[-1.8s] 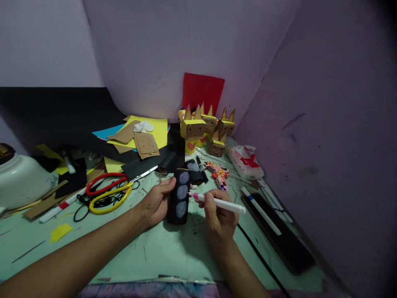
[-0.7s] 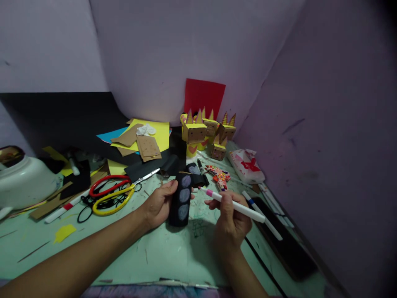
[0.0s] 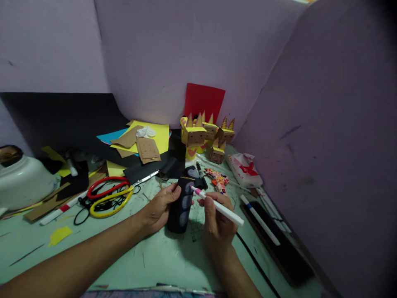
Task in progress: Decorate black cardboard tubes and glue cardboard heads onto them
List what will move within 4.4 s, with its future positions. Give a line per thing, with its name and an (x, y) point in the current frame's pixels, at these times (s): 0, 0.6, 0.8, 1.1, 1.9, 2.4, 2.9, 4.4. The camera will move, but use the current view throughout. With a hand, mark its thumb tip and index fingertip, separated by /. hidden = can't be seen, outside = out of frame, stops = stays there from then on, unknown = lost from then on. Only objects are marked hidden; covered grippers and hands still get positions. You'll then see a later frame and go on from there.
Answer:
white marker with pink band: (217, 205) (217, 206) (218, 207) (218, 208) (226, 205) (216, 205) stops
right hand: (206, 201)/(204, 197) (208, 200)/(206, 197) (207, 202)/(204, 200) (206, 202)/(203, 201) (218, 198)/(214, 197) (205, 201)/(203, 198) (207, 201)/(205, 197) (206, 201)/(202, 201)

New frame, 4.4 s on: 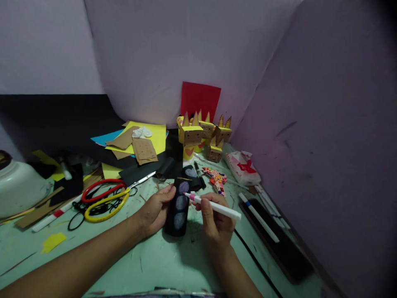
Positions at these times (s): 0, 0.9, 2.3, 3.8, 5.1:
white marker with pink band: (213, 206) (214, 206) (224, 208) (218, 205) (223, 208)
right hand: (203, 201)/(199, 201) (204, 201)/(199, 202) (216, 200)/(208, 202) (208, 198)/(204, 197) (215, 200)/(209, 201)

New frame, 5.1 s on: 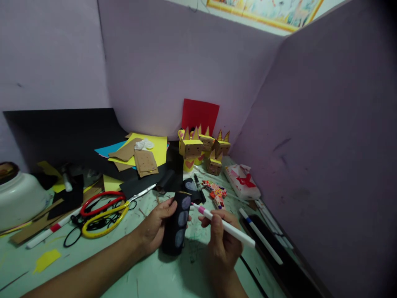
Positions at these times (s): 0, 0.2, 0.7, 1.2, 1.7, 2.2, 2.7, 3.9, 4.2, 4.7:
black cardboard tube with three painted ovals: (177, 223) (176, 222) (169, 215) (171, 214) (168, 211) (169, 213) (171, 208) (166, 214) (170, 221) (175, 224)
white marker with pink band: (224, 225) (228, 225) (216, 220) (199, 221) (203, 222) (210, 219) (211, 216) (215, 220) (223, 189) (219, 227)
left hand: (181, 202)/(184, 202) (178, 200)/(181, 200) (169, 193)/(174, 194) (168, 194)/(173, 191) (166, 191)/(172, 189) (169, 192)/(174, 192) (171, 190)/(175, 187) (166, 192)/(173, 196) (173, 198)/(176, 201) (175, 200)/(179, 205)
right hand: (216, 216)/(209, 217) (218, 216)/(216, 206) (207, 212)/(204, 204) (186, 219)/(188, 213) (193, 216)/(192, 213) (201, 212)/(199, 210) (204, 208)/(198, 205) (205, 215)/(206, 201) (221, 181)/(209, 182) (207, 218)/(200, 218)

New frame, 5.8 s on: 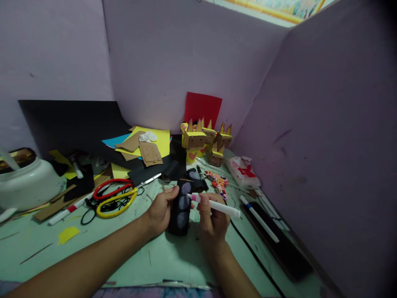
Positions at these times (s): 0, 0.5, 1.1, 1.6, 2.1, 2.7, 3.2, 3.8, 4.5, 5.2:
white marker with pink band: (215, 204) (213, 204) (217, 202) (221, 201) (219, 202) (225, 202) (222, 201) (222, 200) (218, 201) (216, 203)
left hand: (181, 186)/(185, 190) (182, 187)/(185, 190) (181, 187)/(185, 190) (181, 188)/(187, 189) (181, 187)/(186, 190) (182, 187)/(187, 190) (184, 188)/(189, 187) stops
right hand: (203, 198)/(197, 199) (203, 197)/(197, 200) (208, 195)/(201, 197) (212, 194)/(207, 194) (210, 194)/(202, 196) (216, 195)/(208, 196) (214, 193)/(206, 193) (212, 192)/(206, 191) (208, 194)/(202, 193) (207, 196)/(199, 199)

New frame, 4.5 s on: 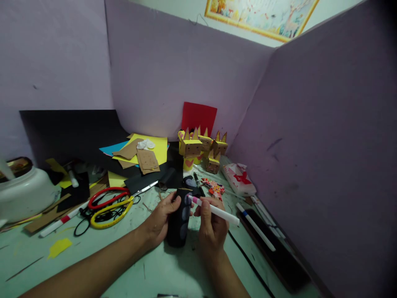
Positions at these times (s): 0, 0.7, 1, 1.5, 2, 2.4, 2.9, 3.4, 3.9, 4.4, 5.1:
black cardboard tube with three painted ovals: (179, 218) (179, 217) (178, 217) (179, 217) (179, 218) (178, 218) (179, 219) (179, 217) (178, 219) (175, 215) (172, 207)
white marker with pink band: (214, 209) (212, 211) (214, 212) (214, 212) (224, 212) (216, 211) (217, 214) (218, 212) (216, 213) (218, 210) (215, 208)
left hand: (185, 197)/(188, 194) (183, 196)/(186, 195) (183, 195)/(185, 195) (182, 196)/(185, 194) (178, 196)/(183, 197) (178, 195)/(184, 199) (180, 196)/(184, 197) (180, 195)/(183, 195) (180, 195)/(183, 195) (179, 194)/(182, 194) (173, 189)/(177, 192)
right hand: (204, 202)/(198, 201) (202, 204)/(195, 207) (205, 204)/(198, 207) (205, 204)/(198, 209) (216, 202)/(207, 205) (207, 203)/(199, 205) (206, 204)/(199, 207) (207, 206)/(199, 208) (208, 204)/(201, 203) (209, 202)/(208, 193) (203, 201)/(205, 195)

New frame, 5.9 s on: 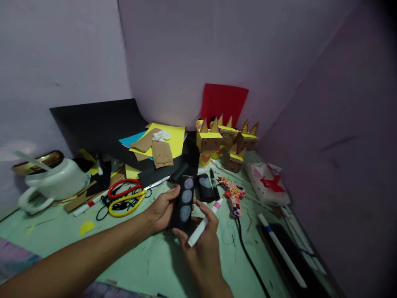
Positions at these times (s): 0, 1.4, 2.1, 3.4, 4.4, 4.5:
black cardboard tube with three painted ovals: (184, 204) (187, 197) (189, 200) stops
white marker with pink band: (205, 223) (227, 226) (227, 222) (222, 220) (218, 221) (217, 222)
left hand: (183, 187)/(189, 191) (184, 195)/(191, 196) (186, 197)/(191, 200) stops
right hand: (180, 227)/(199, 205) (213, 208)/(213, 210) (220, 210)/(210, 215) (213, 207)/(206, 213) (207, 208)/(201, 214) (207, 209)/(201, 214)

